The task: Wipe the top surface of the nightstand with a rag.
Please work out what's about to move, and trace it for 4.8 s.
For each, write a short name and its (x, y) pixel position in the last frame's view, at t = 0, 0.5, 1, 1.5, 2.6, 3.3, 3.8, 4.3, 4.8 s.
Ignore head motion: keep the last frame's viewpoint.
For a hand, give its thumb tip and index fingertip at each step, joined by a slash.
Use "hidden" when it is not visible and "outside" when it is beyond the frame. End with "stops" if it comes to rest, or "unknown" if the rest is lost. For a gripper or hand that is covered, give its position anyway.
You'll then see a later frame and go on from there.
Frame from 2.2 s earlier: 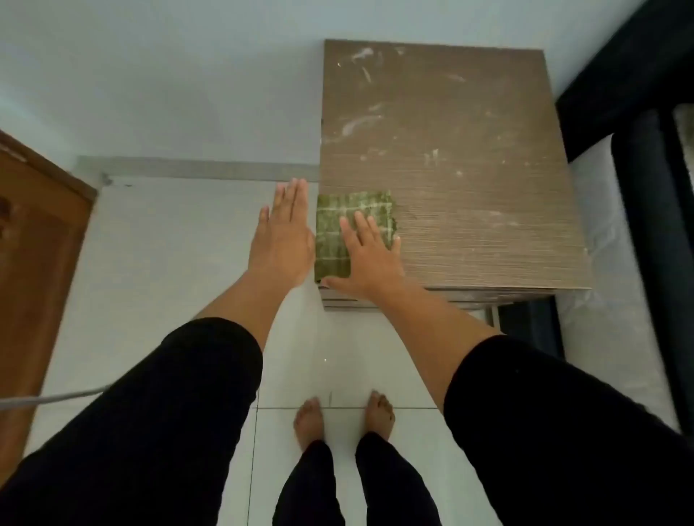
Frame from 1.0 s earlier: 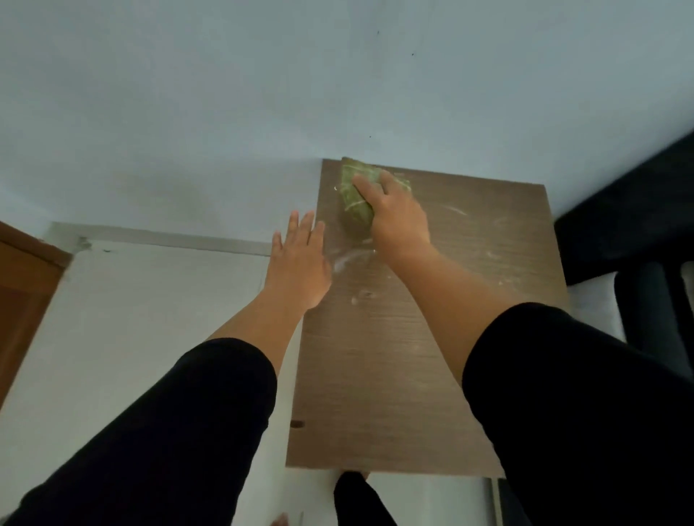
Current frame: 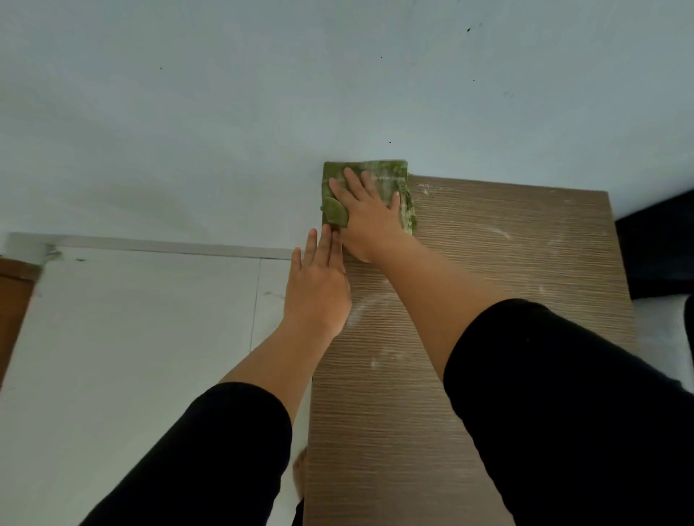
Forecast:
green plaid rag: (368, 196) (396, 199) (488, 206) (571, 216) (625, 278) (450, 254) (378, 250) (356, 295) (362, 305)
left hand: (340, 262)/(334, 224) (378, 257)/(364, 220) (446, 267)/(423, 235) (457, 271)/(421, 234) (449, 285)/(422, 248) (336, 298)/(334, 291) (308, 306)/(323, 286) (313, 378)/(305, 345) (339, 421)/(323, 362)
right hand: (334, 220)/(333, 175) (369, 220)/(365, 179) (469, 232)/(459, 182) (544, 238)/(546, 189) (578, 283)/(602, 244) (411, 269)/(424, 223) (345, 278)/(344, 230) (331, 321)/(320, 270) (323, 335)/(321, 287)

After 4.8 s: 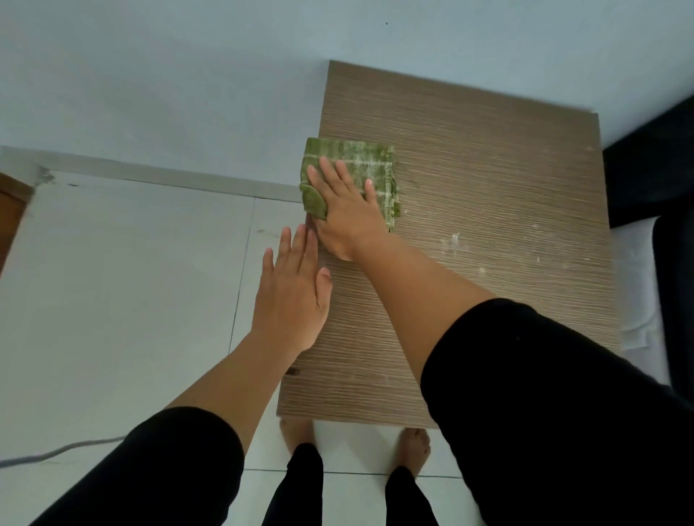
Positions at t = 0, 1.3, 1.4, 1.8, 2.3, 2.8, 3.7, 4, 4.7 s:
green plaid rag: (350, 181) (611, 240) (622, 250) (616, 278) (509, 267) (365, 226) (324, 275) (328, 272) (472, 289)
left hand: (323, 265)/(311, 227) (520, 306)/(492, 274) (513, 304)/(493, 269) (505, 311)/(490, 270) (381, 329)/(355, 289) (310, 328)/(297, 292) (301, 393)/(286, 353) (347, 419)/(338, 378) (469, 450)/(446, 400)
right hand: (311, 207)/(312, 162) (568, 249)/(590, 211) (590, 255)/(614, 221) (577, 285)/(606, 251) (458, 281)/(482, 237) (328, 251)/(331, 204) (290, 308)/(290, 256) (292, 304)/(294, 254) (434, 313)/(443, 268)

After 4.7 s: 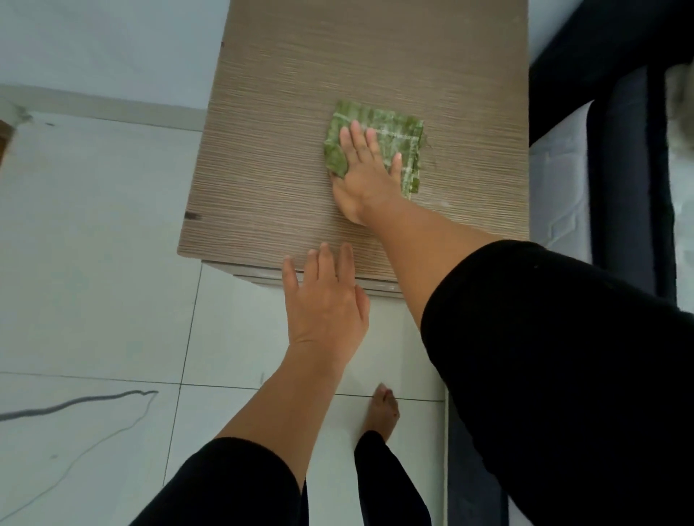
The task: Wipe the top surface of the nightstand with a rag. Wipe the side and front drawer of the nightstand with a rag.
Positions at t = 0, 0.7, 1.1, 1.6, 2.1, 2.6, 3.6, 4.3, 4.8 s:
green plaid rag: (375, 145) (503, 178) (518, 220) (449, 240) (288, 217) (216, 213) (371, 265) (531, 302) (486, 317)
left hand: (355, 281)/(341, 244) (408, 297)/(396, 251) (401, 301)/(388, 253) (303, 306)/(267, 258) (205, 281)/(171, 232) (131, 245)/(144, 226) (293, 312)/(281, 270) (384, 313)/(377, 267) (363, 307)/(369, 272)
right hand: (337, 170)/(347, 127) (460, 193)/(477, 152) (497, 250)/(531, 205) (386, 252)/(422, 206) (236, 240)/(251, 190) (172, 245)/(174, 199) (324, 284)/(339, 236) (482, 294)/(524, 264) (472, 308)/(510, 306)

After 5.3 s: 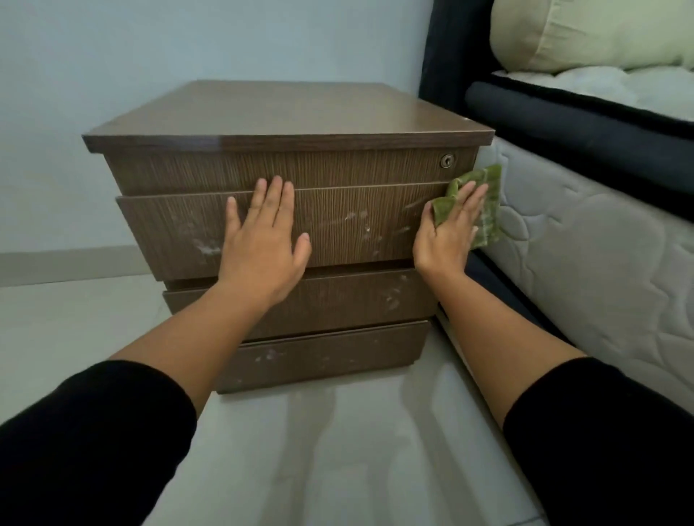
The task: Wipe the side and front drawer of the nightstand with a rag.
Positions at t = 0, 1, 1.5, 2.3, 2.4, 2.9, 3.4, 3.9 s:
green plaid rag: (472, 206) (422, 162) (281, 162) (165, 202) (170, 202) (179, 205) (286, 228) (395, 209)
left hand: (307, 227)/(285, 176) (225, 232)/(170, 184) (182, 254)/(126, 213) (166, 278)/(141, 234) (165, 283)/(146, 239) (176, 289)/(143, 249) (229, 294)/(198, 254) (258, 303)/(224, 267)
right hand: (428, 202)/(476, 179) (374, 160)/(420, 133) (227, 188)/(260, 140) (123, 241)/(137, 232) (141, 243)/(145, 234) (176, 235)/(141, 214) (285, 252)/(244, 225) (380, 245)/(365, 197)

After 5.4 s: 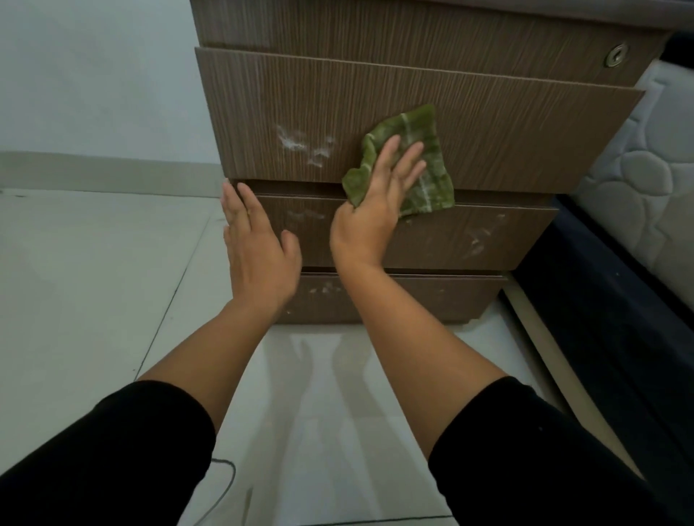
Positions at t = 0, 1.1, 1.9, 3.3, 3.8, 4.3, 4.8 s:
green plaid rag: (403, 164) (264, 200) (268, 207) (476, 220) (524, 235) (527, 235) (494, 250)
left hand: (286, 226)/(239, 182) (230, 269)/(225, 227) (244, 275)/(244, 233) (379, 304)/(345, 274) (383, 306)/(344, 275) (383, 306)/(345, 275) (318, 296)/(271, 274)
right hand: (359, 209)/(401, 138) (246, 231)/(244, 223) (259, 232)/(244, 224) (461, 251)/(450, 224) (501, 268)/(499, 238) (517, 243)/(539, 228) (489, 254)/(507, 245)

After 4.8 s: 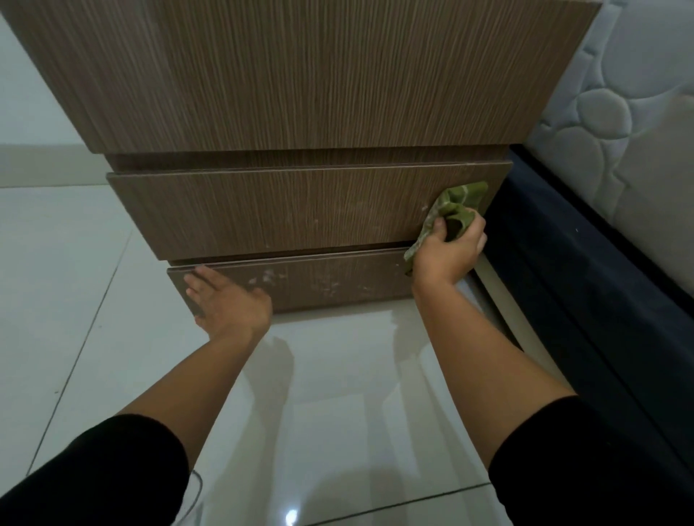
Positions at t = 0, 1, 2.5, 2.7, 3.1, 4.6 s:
green plaid rag: (448, 215) (230, 228) (273, 267) (311, 265) (395, 258) (366, 285)
left hand: (257, 286)/(198, 266) (147, 273)/(173, 276) (183, 278)/(168, 270) (218, 284)/(191, 262) (255, 282)/(238, 257) (248, 297)/(234, 257)
right hand: (443, 220)/(461, 208) (226, 261)/(224, 228) (261, 289)/(258, 292) (299, 285)/(289, 284) (380, 276)/(369, 279) (362, 280)/(379, 269)

